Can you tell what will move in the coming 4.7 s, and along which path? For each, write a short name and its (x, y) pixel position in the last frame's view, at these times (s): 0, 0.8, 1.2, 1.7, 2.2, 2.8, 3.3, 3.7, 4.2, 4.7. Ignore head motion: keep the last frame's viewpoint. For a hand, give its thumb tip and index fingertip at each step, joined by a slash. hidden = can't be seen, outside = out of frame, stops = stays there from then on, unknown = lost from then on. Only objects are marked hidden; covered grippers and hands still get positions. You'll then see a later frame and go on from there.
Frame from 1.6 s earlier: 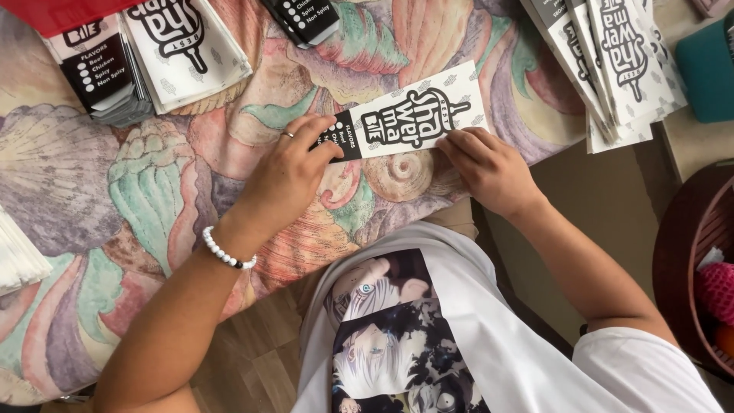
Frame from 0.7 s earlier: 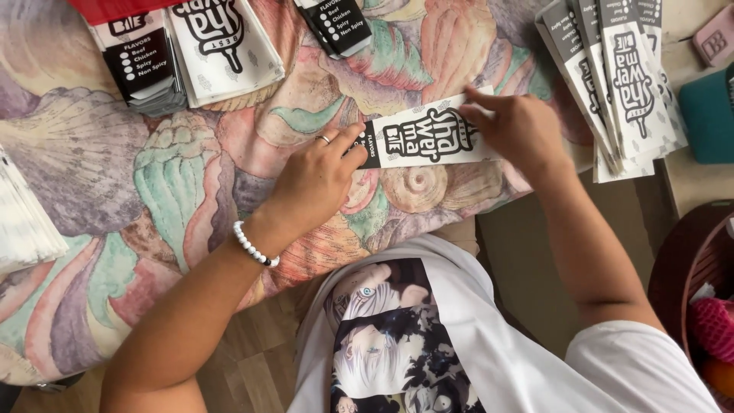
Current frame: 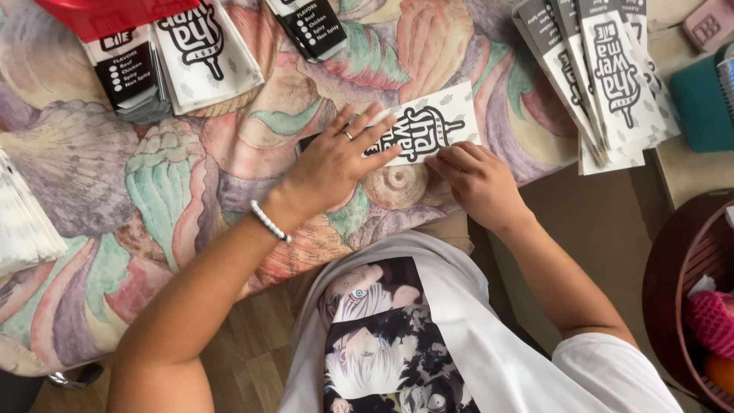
folded shawarma paper wrapper: (399, 133) (396, 139) (392, 140) (454, 128) (598, 77) stops
left hand: (365, 158)/(394, 151) (373, 167)/(391, 131) (372, 167)/(383, 116) (336, 139)/(320, 74) (334, 113)/(319, 81) (335, 117)/(321, 82) (334, 121)/(329, 87) (332, 123)/(331, 104) (331, 117)/(331, 107) (338, 14)/outside
right hand: (445, 167)/(433, 165) (461, 165)/(455, 167) (384, 121)/(379, 101) (495, 100)/(488, 97) outside outside outside outside (460, 287)/(494, 297) outside

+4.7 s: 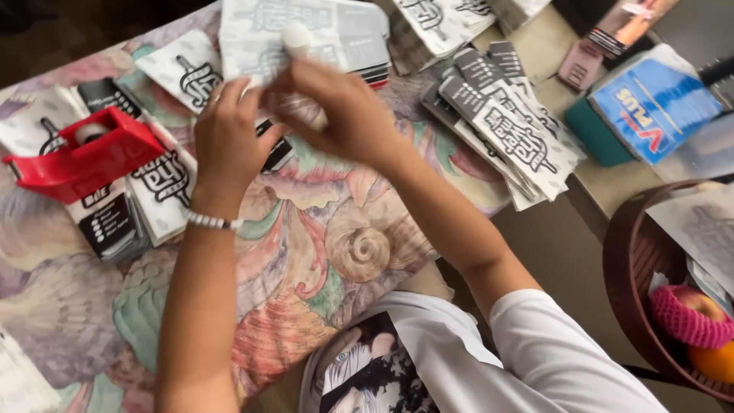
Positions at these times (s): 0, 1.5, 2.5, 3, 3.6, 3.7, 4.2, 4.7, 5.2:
unfolded printed wrapper sheet: (300, 34) (301, 32) (298, 29) (295, 38) (301, 30) (302, 32) (293, 34) (282, 16) (279, 5)
small white bottle: (296, 38) (296, 38) (296, 38) (296, 38) (296, 38) (296, 38) (312, 24) (337, 4) (293, 55)
left hand: (277, 133)/(261, 94) (242, 101)/(242, 92) (258, 88)/(223, 51) (255, 82)/(229, 62) (259, 85)/(243, 60) (262, 89)/(242, 59) (258, 80)/(228, 35) (255, 30)/(238, 27) (205, 18)/(205, 33)
right hand: (272, 139)/(266, 116) (284, 92)/(275, 95) (272, 81)/(280, 75) (274, 82)/(286, 75) (273, 87)/(288, 79) (274, 83)/(288, 78) (288, 25)/(299, 23) outside (298, 67)/(295, 50)

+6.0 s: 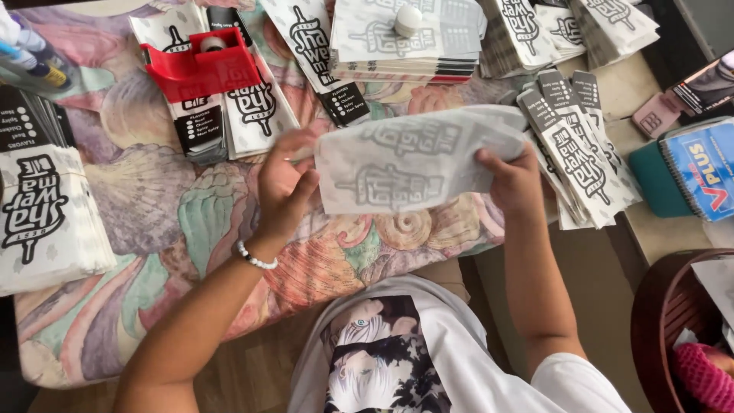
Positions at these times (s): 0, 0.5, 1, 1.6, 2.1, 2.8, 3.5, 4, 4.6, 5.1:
unfolded printed wrapper sheet: (413, 161) (417, 164) (413, 157) (400, 156) (400, 167) (398, 174) (397, 170) (398, 166) (400, 162) (404, 165)
left hand: (314, 174)/(311, 144) (343, 184)/(313, 136) (330, 178)/(337, 144) (328, 175)/(330, 168) (342, 184)/(346, 173) (346, 180)/(350, 182) (344, 182)/(349, 177) (343, 174)/(345, 166) (343, 173)/(346, 178) (344, 171)/(352, 172)
right hand: (462, 150)/(475, 143) (458, 159)/(477, 151) (462, 155)/(477, 153) (450, 162)/(464, 158) (455, 169)/(478, 137) (453, 177)/(470, 151) (452, 178)/(472, 148) (447, 180)/(462, 160) stops

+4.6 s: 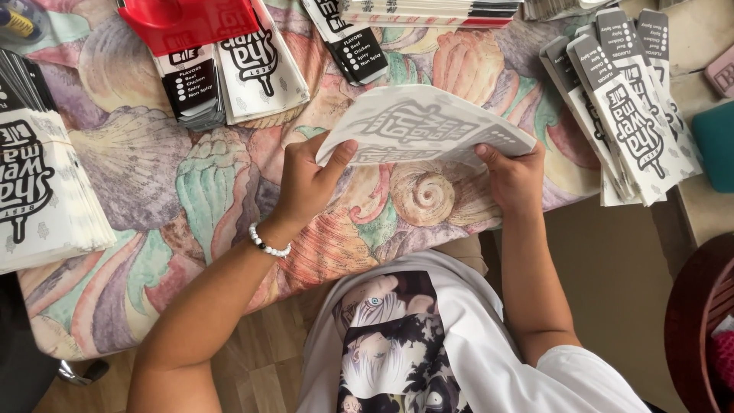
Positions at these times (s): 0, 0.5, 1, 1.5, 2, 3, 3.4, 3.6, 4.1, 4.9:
unfolded printed wrapper sheet: (422, 128) (427, 132) (415, 132) (414, 133) (410, 136) (401, 197) stops
left hand: (356, 143)/(360, 148) (358, 142)/(366, 142) (341, 143)/(347, 138) (349, 140)/(353, 140) (346, 143)/(354, 137) (344, 141)/(345, 135) (340, 138)/(345, 133) (339, 136)/(340, 139) (348, 139)/(341, 144) (318, 143)/(312, 143)
right hand: (471, 147)/(489, 129) (474, 145)/(491, 128) (491, 148)/(506, 142) (498, 128)/(528, 99) (447, 98)/(451, 97) (392, 139)/(391, 139) (400, 144)/(389, 143) (405, 145)/(381, 140) (401, 146)/(371, 138) (400, 142)/(358, 136)

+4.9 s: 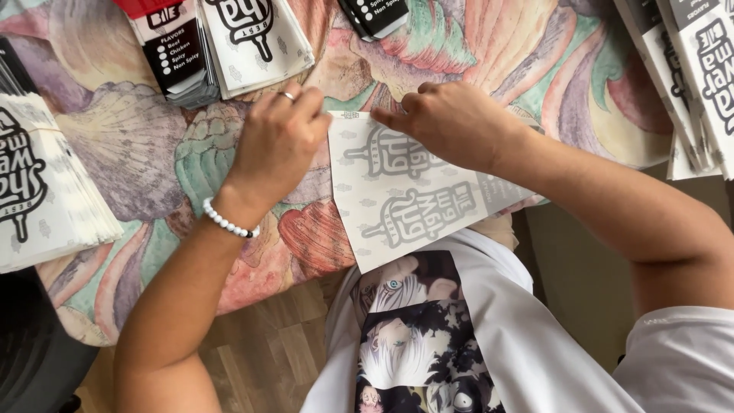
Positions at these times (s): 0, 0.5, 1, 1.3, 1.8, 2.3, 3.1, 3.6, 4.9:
left hand: (326, 118)/(319, 117) (349, 134)/(364, 110) (325, 131)/(333, 122) (360, 147)/(377, 111) (367, 149)/(383, 115) (358, 146)/(387, 110) (375, 142)/(411, 122) (367, 145)/(409, 115) (366, 145)/(380, 118)
right hand: (422, 112)/(371, 106) (414, 131)/(387, 126) (410, 115)/(361, 108) (410, 125)/(377, 115) (494, 108)/(457, 115) (510, 120)/(469, 111) (495, 127)/(459, 118) (551, 124)/(535, 122) (455, 135)/(448, 133)

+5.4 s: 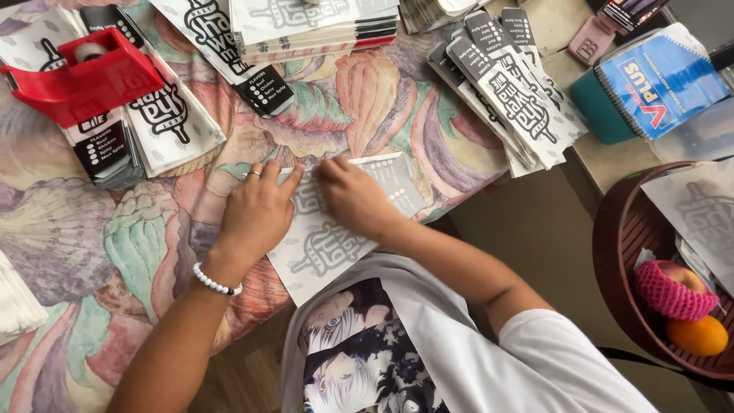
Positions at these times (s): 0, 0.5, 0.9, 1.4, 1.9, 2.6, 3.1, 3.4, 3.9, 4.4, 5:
unfolded printed wrapper sheet: (333, 218) (330, 218) (333, 217) (332, 217) (330, 216) (335, 217) (333, 217) (336, 213) (326, 127) (338, 163) (334, 151)
left hand: (285, 198)/(299, 171) (279, 199)/(285, 173) (284, 199)/(288, 172) (280, 193)/(287, 173) (268, 191)/(275, 175) (271, 191)/(281, 177) (331, 190)/(316, 163) (334, 181)/(329, 168) (293, 145)/(294, 144) (172, 145)/(242, 136) (257, 155)/(254, 148)
right hand: (327, 182)/(322, 179) (369, 169)/(368, 159) (320, 181)/(317, 173) (357, 174)/(354, 170) (369, 173)/(370, 171) (327, 180)/(325, 177) (386, 167)/(382, 162) (398, 165)/(395, 150) (371, 156)/(372, 115) (365, 141)/(395, 127) (321, 125)/(327, 114)

